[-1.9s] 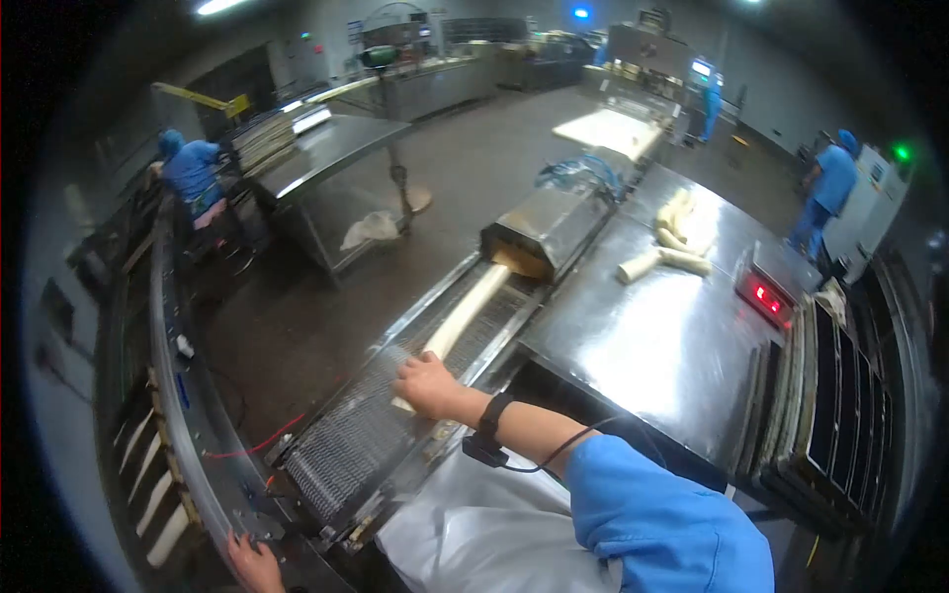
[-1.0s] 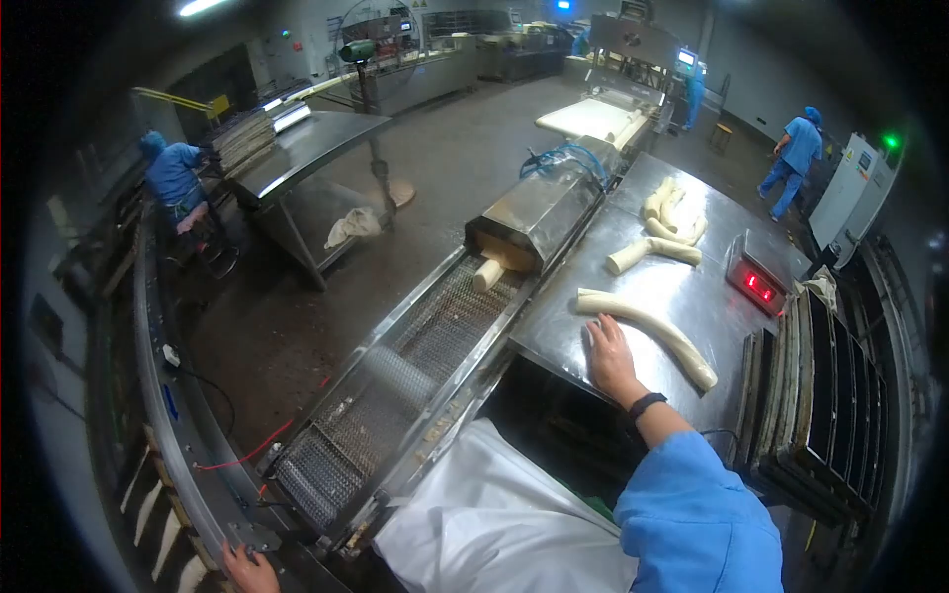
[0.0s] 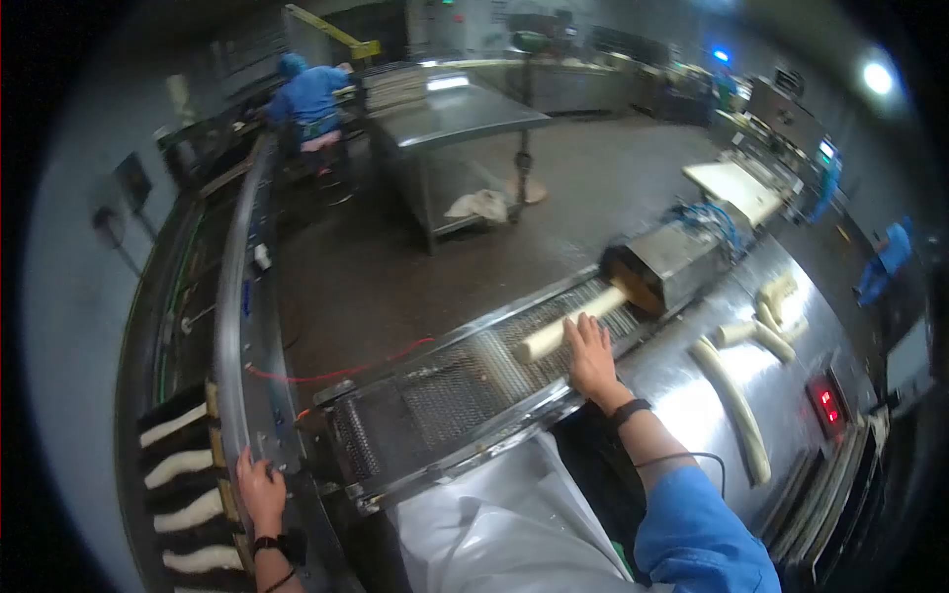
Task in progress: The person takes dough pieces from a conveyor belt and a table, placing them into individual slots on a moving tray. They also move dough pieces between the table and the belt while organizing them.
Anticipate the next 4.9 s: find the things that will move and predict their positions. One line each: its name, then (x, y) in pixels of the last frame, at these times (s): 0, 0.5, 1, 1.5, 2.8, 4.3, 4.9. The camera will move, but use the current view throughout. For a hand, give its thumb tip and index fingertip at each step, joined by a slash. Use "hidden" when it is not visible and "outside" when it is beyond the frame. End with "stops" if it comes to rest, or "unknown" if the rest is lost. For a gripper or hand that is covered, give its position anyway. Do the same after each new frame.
pale dough log: (571, 325) (552, 334) (635, 369) (720, 388) (714, 376) stops
pale dough log: hidden hidden hidden (609, 300) (562, 327) (701, 377) (697, 382)
right hand: (577, 358)/(573, 321) (498, 379)/(487, 364) (701, 386)/(705, 378) (714, 411)/(743, 404) (502, 359)/(493, 344) (698, 434)/(726, 391) (704, 445)/(722, 407)

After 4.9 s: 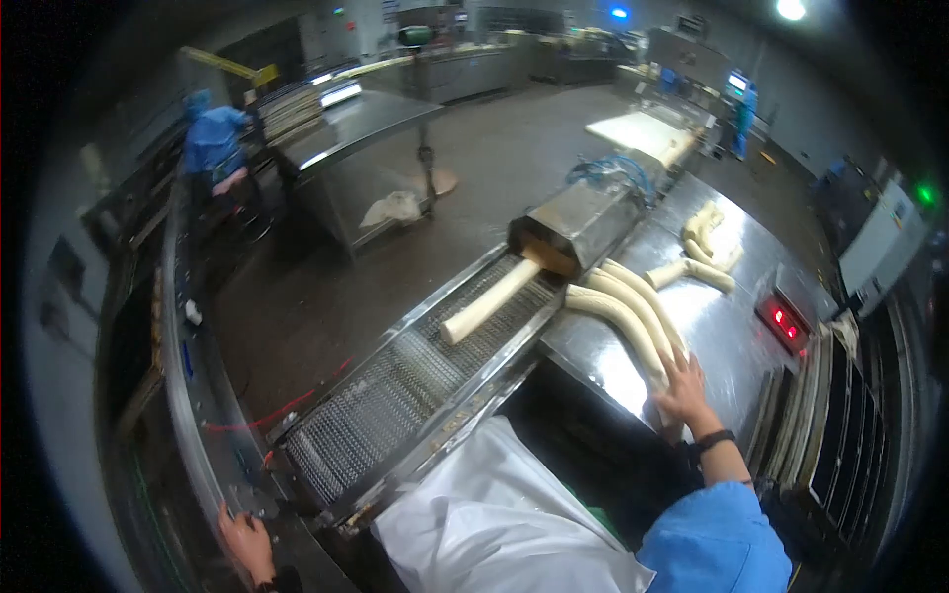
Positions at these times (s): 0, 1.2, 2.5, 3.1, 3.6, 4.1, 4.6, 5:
pale dough log: (657, 310) (657, 310) (625, 318) hidden hidden hidden hidden hidden
pale dough log: (645, 317) (645, 317) (609, 336) hidden hidden hidden hidden hidden
pale dough log: (633, 329) (633, 329) (593, 349) (124, 508) outside outside hidden hidden
pale dough log: (491, 301) (419, 376) hidden hidden hidden hidden hidden hidden
pale dough log: hidden hidden (408, 403) (408, 403) (431, 343) (409, 380) hidden hidden
left hand: (251, 524)/(245, 520) (416, 418)/(401, 400) (160, 551)/(170, 564) (193, 589)/outside outside outside outside outside
right hand: (656, 393)/(664, 352) (641, 397)/(644, 361) (603, 368)/(602, 349) (118, 508)/(100, 444) (340, 431)/(313, 411) (359, 447)/(348, 427) unknown

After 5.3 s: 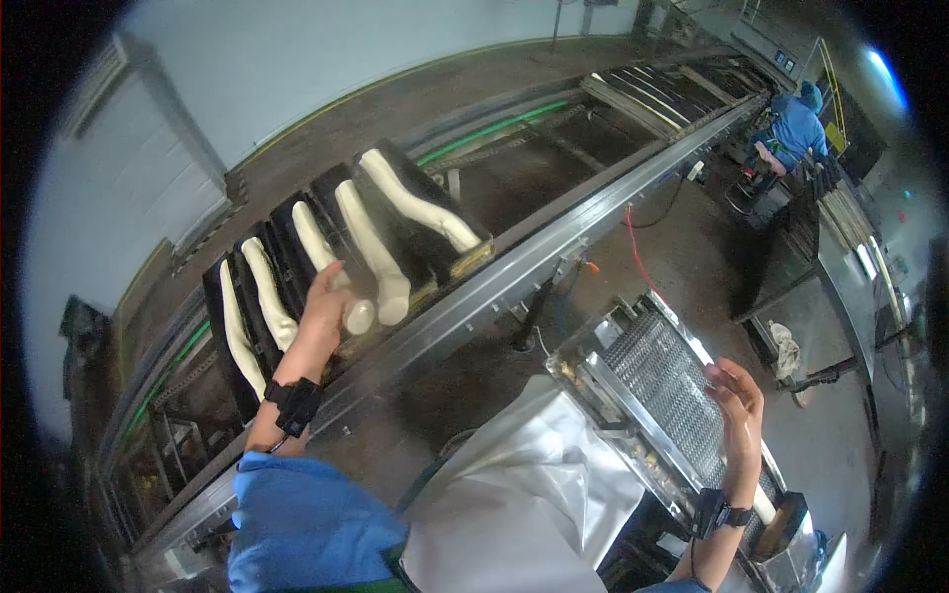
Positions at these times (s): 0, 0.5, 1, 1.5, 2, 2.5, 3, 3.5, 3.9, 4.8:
pale dough log: (369, 248) (317, 278) (267, 320) (267, 320) hidden hidden hidden hidden hidden hidden
pale dough log: (323, 259) (281, 298) (244, 338) (209, 339) hidden hidden hidden hidden hidden hidden
pale dough log: (762, 504) (742, 475) (723, 446) (755, 413) outside outside outside outside outside outside
pale dough log: hidden hidden hidden (782, 500) (782, 500) (782, 500) (783, 498) outside outside outside
left hand: (350, 298)/(340, 263) (364, 304)/(341, 270) (256, 324)/(239, 302) (229, 356)/(224, 324) (535, 278)/(556, 272) (555, 263)/(570, 251) (551, 261)/(562, 251) (557, 263)/(570, 253) (557, 263)/(566, 255) (549, 259)/(558, 252)
right hand: (724, 397)/(719, 366) (702, 423)/(716, 411) (672, 403)/(694, 390) (768, 412)/(761, 402) outside (722, 542)/(734, 541) (739, 468)/(756, 457) outside outside outside

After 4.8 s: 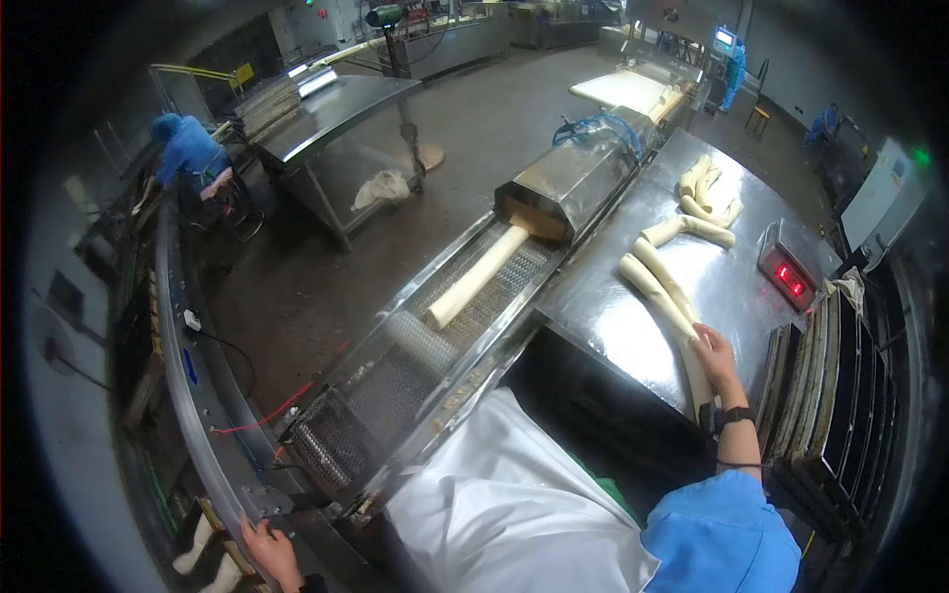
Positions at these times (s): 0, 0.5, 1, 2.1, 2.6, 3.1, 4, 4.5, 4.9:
pale dough log: (672, 288) (668, 292) (668, 292) (649, 277) (632, 286) hidden hidden hidden hidden
pale dough log: (667, 313) (652, 305) (652, 305) (628, 290) (606, 312) (145, 530) outside outside outside
pale dough log: (477, 277) (477, 277) (415, 330) hidden outside hidden hidden hidden hidden
pale dough log: hidden hidden hidden (461, 291) (461, 291) (461, 291) (288, 424) hidden hidden
pale dough log: hidden hidden hidden hidden hidden hidden (451, 338) (480, 283) (493, 261)
left hand: (271, 536)/(264, 527) (276, 533)/(268, 525) (378, 393)/(360, 378) (161, 475)/(162, 453) (207, 536)/(201, 534) outside outside outside outside
right hand: (691, 345)/(693, 327) (677, 366)/(690, 330) (678, 384)/(684, 339) (657, 354)/(668, 321) (617, 338)/(612, 318) (82, 391)/(90, 408) (280, 391)/(270, 375) (206, 472)/(147, 403) (459, 307)/(439, 284)

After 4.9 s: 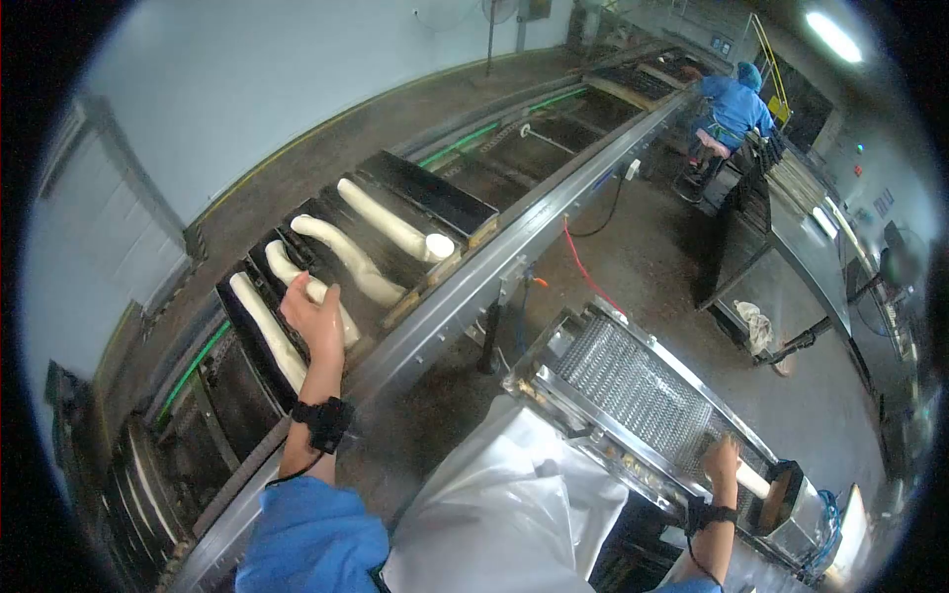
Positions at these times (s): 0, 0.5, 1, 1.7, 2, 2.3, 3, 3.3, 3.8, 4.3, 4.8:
pale dough log: (304, 289) (250, 399) (250, 399) (250, 399) (250, 399) (250, 399) hidden hidden hidden hidden hidden
pale dough log: (390, 224) (345, 260) (285, 296) (433, 356) (433, 356) (433, 356) hidden hidden hidden hidden hidden
pale dough log: (750, 479) (731, 444) (360, 260) hidden hidden hidden hidden hidden hidden hidden hidden
pale dough log: hidden hidden hidden (765, 475) (765, 475) (765, 475) (733, 446) (722, 436) (711, 424) (717, 573) (733, 591)
left hand: (329, 289)/(304, 275) (399, 254)/(394, 243) (343, 314)/(342, 284) (367, 295)/(348, 267) (482, 320)/(500, 310) (497, 303)/(507, 291) (504, 294)/(511, 283) stops
right hand: (709, 455)/(727, 434) (716, 431)/(727, 422) (680, 393)/(678, 232) (710, 472)/(741, 462) (717, 477)/(744, 458) (715, 476)/(740, 452) (705, 467)/(725, 442) (700, 452)/(713, 432) (654, 416)/(661, 402) outside (704, 513)/(729, 495)

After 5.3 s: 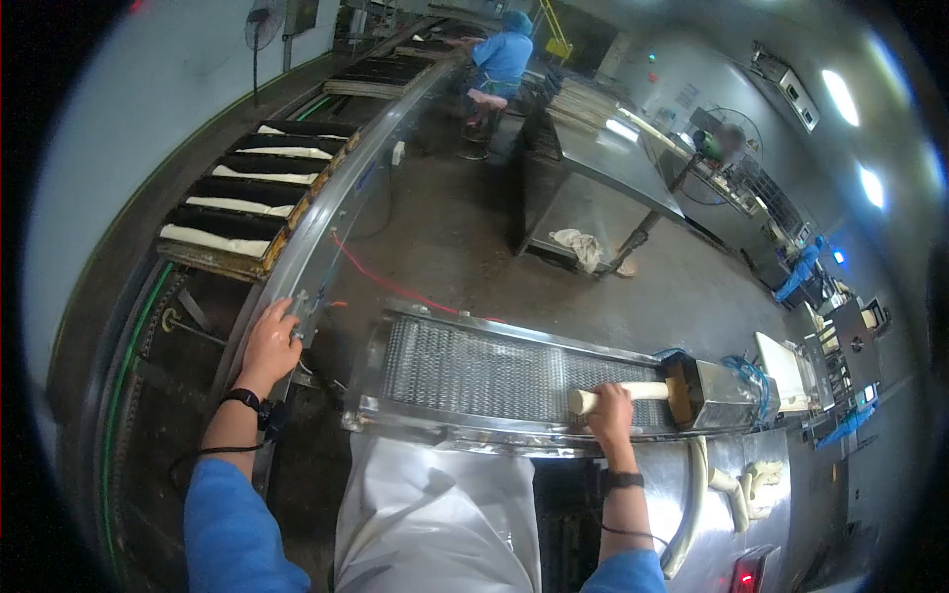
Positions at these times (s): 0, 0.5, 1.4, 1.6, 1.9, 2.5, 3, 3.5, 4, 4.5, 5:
pale dough log: (694, 507) (694, 507) (706, 481) (702, 509) (710, 505) (710, 505) (710, 505) (710, 505) (718, 480) (681, 497) (603, 199)
pale dough log: (623, 393) (687, 490) (693, 486) (691, 501) (705, 494) (705, 494) (705, 494) (705, 494) (718, 472) (661, 502) (596, 233)
pale dough log: hidden hidden (649, 384) (649, 384) (649, 384) (618, 387) (658, 457) (680, 501) (683, 485) (658, 490) (541, 296)
right hand: (593, 409)/(598, 394) (695, 547)/(700, 551) (685, 516)/(698, 524) (669, 505)/(692, 495) (637, 444)/(659, 431) (567, 393)/(569, 368) (678, 502)/(688, 498) (681, 555)/(690, 573) (651, 536)/(686, 511) (639, 529)/(643, 523) (687, 269)/(678, 218)

